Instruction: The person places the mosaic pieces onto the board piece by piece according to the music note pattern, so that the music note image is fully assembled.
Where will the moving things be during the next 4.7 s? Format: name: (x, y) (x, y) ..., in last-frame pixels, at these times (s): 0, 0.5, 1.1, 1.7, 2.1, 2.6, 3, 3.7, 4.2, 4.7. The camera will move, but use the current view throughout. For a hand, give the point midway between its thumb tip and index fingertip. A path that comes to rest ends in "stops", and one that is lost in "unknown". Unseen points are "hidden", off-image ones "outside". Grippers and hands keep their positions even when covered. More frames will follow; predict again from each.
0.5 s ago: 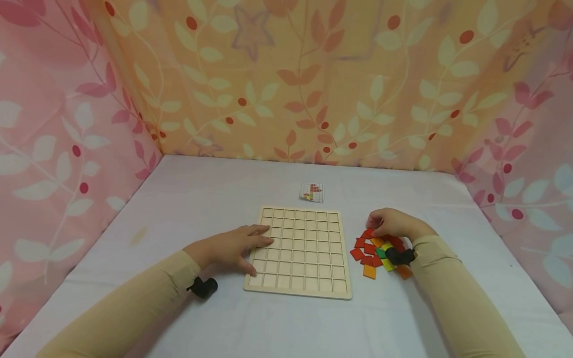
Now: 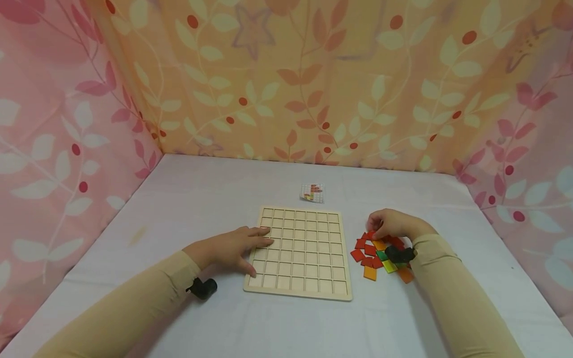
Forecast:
red square tile: (371, 235) (372, 235) (374, 235) (352, 222) (326, 212) (307, 212) (302, 214) stops
right hand: (370, 236) (370, 238) (370, 237) (350, 220) (326, 211) (306, 209) (302, 211) (300, 213) (300, 215) (312, 209)

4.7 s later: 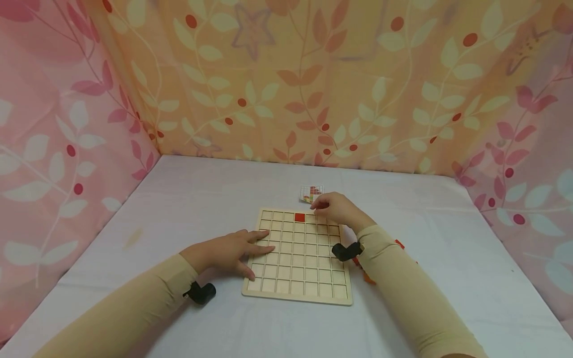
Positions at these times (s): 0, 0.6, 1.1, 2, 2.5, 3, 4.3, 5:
red triangle tile: hidden (364, 240) (364, 240) (366, 238) (366, 239) (365, 239) (360, 236) (326, 215)
right hand: (312, 212) (348, 221) (362, 240) (364, 241) (365, 241) (364, 242) (360, 237) (327, 215)

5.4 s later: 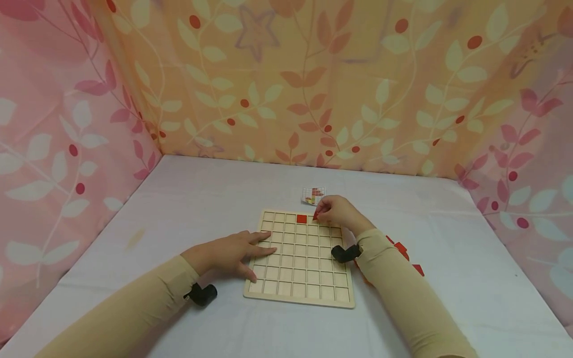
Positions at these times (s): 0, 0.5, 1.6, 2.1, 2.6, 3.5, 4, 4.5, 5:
red square tile: (372, 256) (372, 256) (372, 256) (372, 256) (372, 256) (372, 256) (373, 254) (357, 237) (329, 224)
right hand: (316, 217) (311, 220) (311, 221) (331, 218) (355, 231) (372, 259) (372, 255) (356, 237) (329, 224)

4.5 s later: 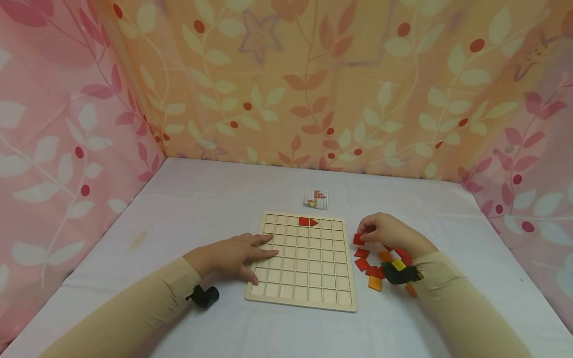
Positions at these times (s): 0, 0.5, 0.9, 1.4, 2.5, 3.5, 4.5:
red square tile: (359, 240) (331, 226) (311, 228) (305, 230) stops
right hand: (358, 239) (331, 226) (313, 226) (305, 227) (313, 229) (353, 250) (362, 263)

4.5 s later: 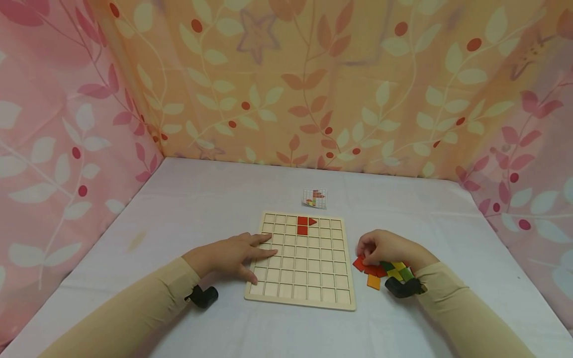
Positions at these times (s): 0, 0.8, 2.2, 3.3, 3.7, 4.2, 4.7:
red square tile: (360, 265) (358, 269) (335, 229) (315, 231) stops
right hand: (361, 261) (359, 270) (335, 228) (314, 229) (314, 231) (323, 229) (347, 235)

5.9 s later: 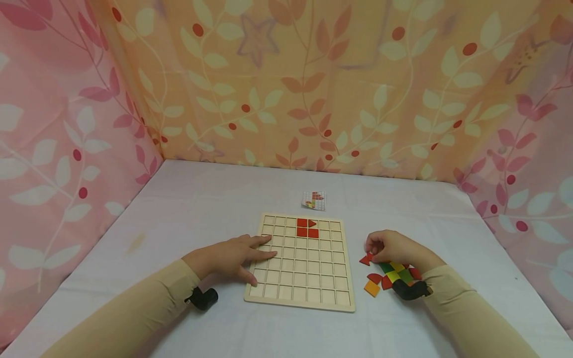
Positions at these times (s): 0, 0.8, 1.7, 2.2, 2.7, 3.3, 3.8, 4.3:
red triangle tile: (370, 257) (362, 243) (324, 231) stops
right hand: (369, 259) (360, 245) (324, 231) (323, 234) (323, 236) (348, 236) (370, 241) (386, 245)

